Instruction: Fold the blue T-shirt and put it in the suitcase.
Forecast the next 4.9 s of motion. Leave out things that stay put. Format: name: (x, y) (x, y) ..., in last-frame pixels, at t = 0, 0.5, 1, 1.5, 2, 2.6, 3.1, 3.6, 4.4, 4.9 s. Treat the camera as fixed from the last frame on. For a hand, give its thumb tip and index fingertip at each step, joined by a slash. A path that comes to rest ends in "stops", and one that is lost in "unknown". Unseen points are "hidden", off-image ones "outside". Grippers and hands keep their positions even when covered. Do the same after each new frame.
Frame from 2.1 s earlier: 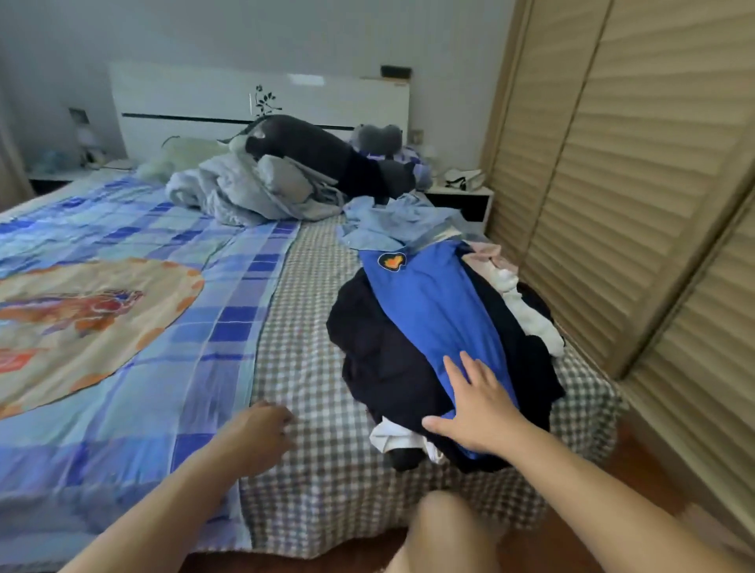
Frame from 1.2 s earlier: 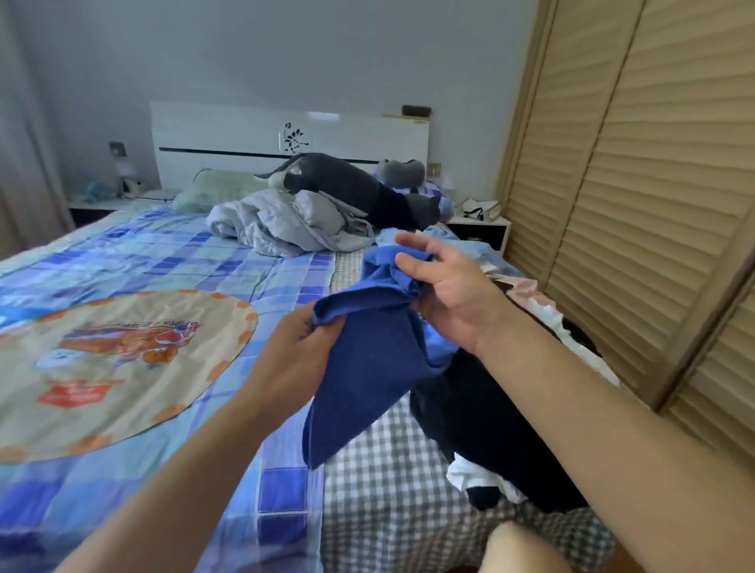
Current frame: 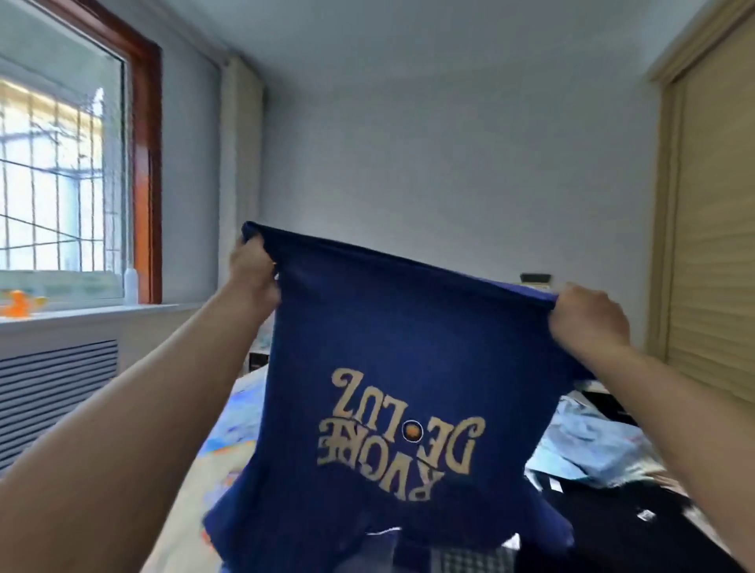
blue T-shirt: (401, 408) outside outside outside outside (389, 448) outside outside outside (376, 302)
left hand: (260, 223)/(272, 225) (273, 476)/(271, 484) outside outside outside (263, 476)/(271, 458) outside outside (214, 513)/(232, 498) (229, 210)/(244, 200)
right hand: (572, 306)/(570, 301) outside/(600, 565) outside outside outside (535, 328)/(521, 322) outside outside (520, 516)/(524, 508) (534, 240)/(534, 225)

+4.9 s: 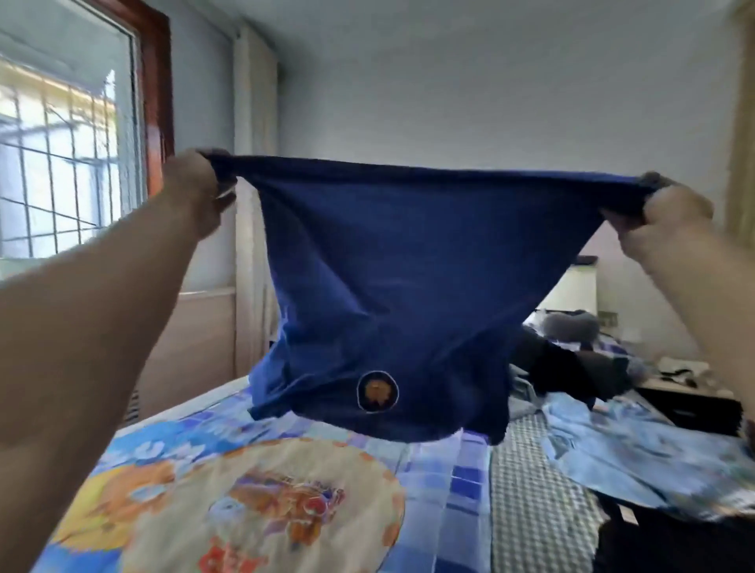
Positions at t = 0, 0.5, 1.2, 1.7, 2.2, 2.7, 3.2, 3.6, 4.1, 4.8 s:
blue T-shirt: (407, 289) (379, 563) outside outside outside (323, 457) (378, 320) (374, 220) (350, 472) (333, 545)
left hand: (212, 168)/(230, 152) outside outside outside outside (34, 450)/(76, 506) (275, 219)/(273, 232) (240, 148)/(234, 141) (135, 544)/(144, 539) outside
right hand: (639, 199)/(643, 175) outside outside outside outside (629, 492)/outside (533, 263)/(496, 278) (541, 157)/(529, 152) outside outside

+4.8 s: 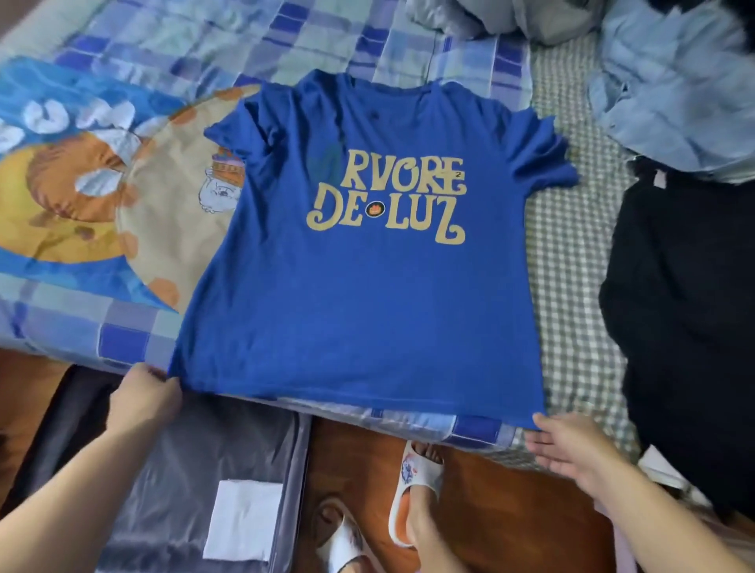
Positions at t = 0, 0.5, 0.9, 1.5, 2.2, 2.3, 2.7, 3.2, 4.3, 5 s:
blue T-shirt: (375, 242) (388, 221) (386, 200) (417, 177) (413, 195) (413, 194) (410, 196) (411, 190) (421, 176) (397, 202)
left hand: (176, 383)/(168, 387) (437, 228)/(434, 216) (477, 196)/(463, 180) (465, 131)/(461, 130) (441, 96)/(442, 89) (445, 93)/(446, 85) (439, 95)/(444, 92) (432, 81)/(437, 80) (510, 149)/(504, 126) (478, 245)/(497, 213)
right hand: (535, 419)/(532, 424) (591, 208)/(582, 215) (538, 142)/(543, 159) (568, 145)/(584, 141) (561, 154)/(568, 158) (559, 158)/(567, 161) (570, 154)/(571, 161) (580, 151)/(577, 157) (593, 176)/(594, 195) (580, 221)/(585, 217)

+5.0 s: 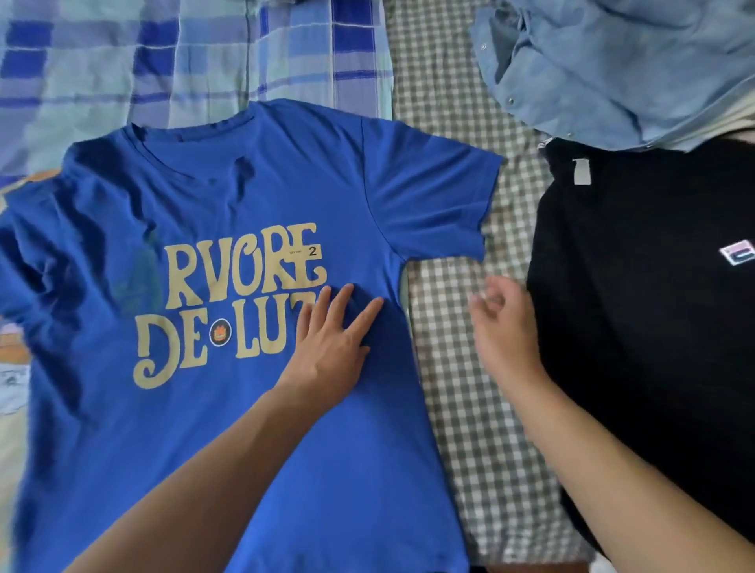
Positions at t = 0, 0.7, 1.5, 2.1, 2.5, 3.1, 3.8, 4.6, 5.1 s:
blue T-shirt: (224, 343) (247, 364) (226, 358) (225, 394) (225, 393) (223, 375) (212, 392) (189, 405) (223, 385)
left hand: (359, 345)/(372, 296) (379, 288)/(402, 269) outside outside outside outside outside outside (483, 546)/(456, 548)
right hand: (476, 294)/(485, 277) outside (448, 563)/outside outside/(444, 564) outside/(450, 568) (445, 571)/(463, 548) (461, 557)/(468, 552) (492, 507)/(478, 506) (473, 248)/(474, 244)

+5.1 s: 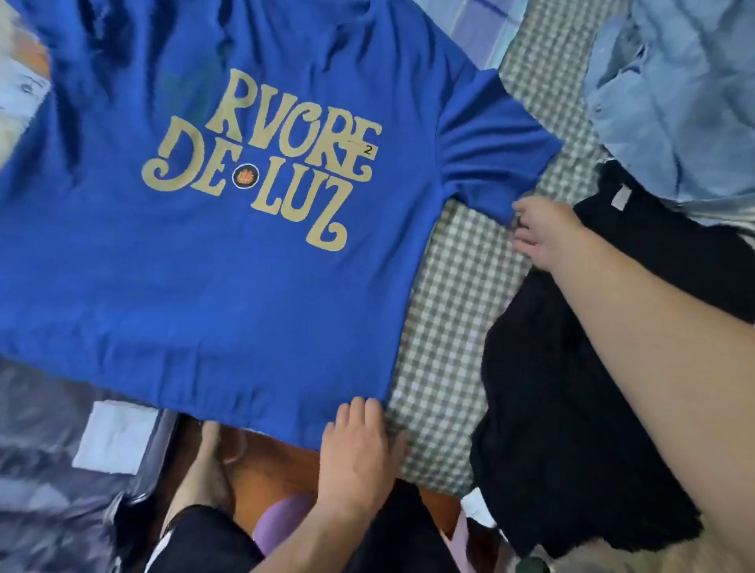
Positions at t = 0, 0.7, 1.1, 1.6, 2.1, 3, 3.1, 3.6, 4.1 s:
blue T-shirt: (242, 207) (255, 207) (254, 205) (208, 178) (179, 194) (205, 195) (203, 193) (200, 194) (202, 182)
left hand: (402, 437)/(379, 431) (359, 465)/(367, 439) (349, 465)/(337, 422) (211, 501)/(225, 404) (71, 393)/(79, 327) (200, 396)/(215, 413) (204, 396)/(211, 412) (207, 395)/(221, 415) (220, 425)/(215, 422)
right hand: (512, 207)/(512, 208) (523, 167)/(523, 160) (541, 171)/(539, 128) (485, 49)/outside outside (390, 27)/(384, 15) outside (367, 11)/(383, 8) (383, 16)/(377, 5)

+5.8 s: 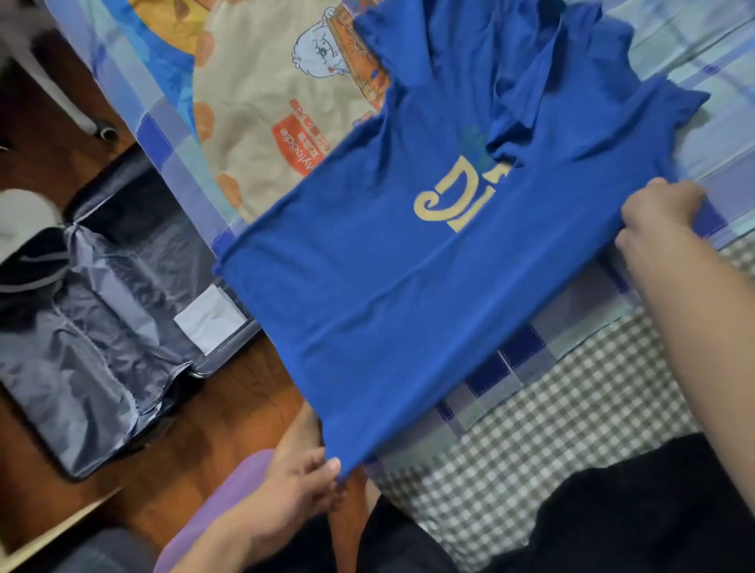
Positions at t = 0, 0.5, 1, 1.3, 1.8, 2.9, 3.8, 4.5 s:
blue T-shirt: hidden (464, 253) (458, 249) (477, 234) (511, 202) (518, 196) (496, 204) (471, 213)

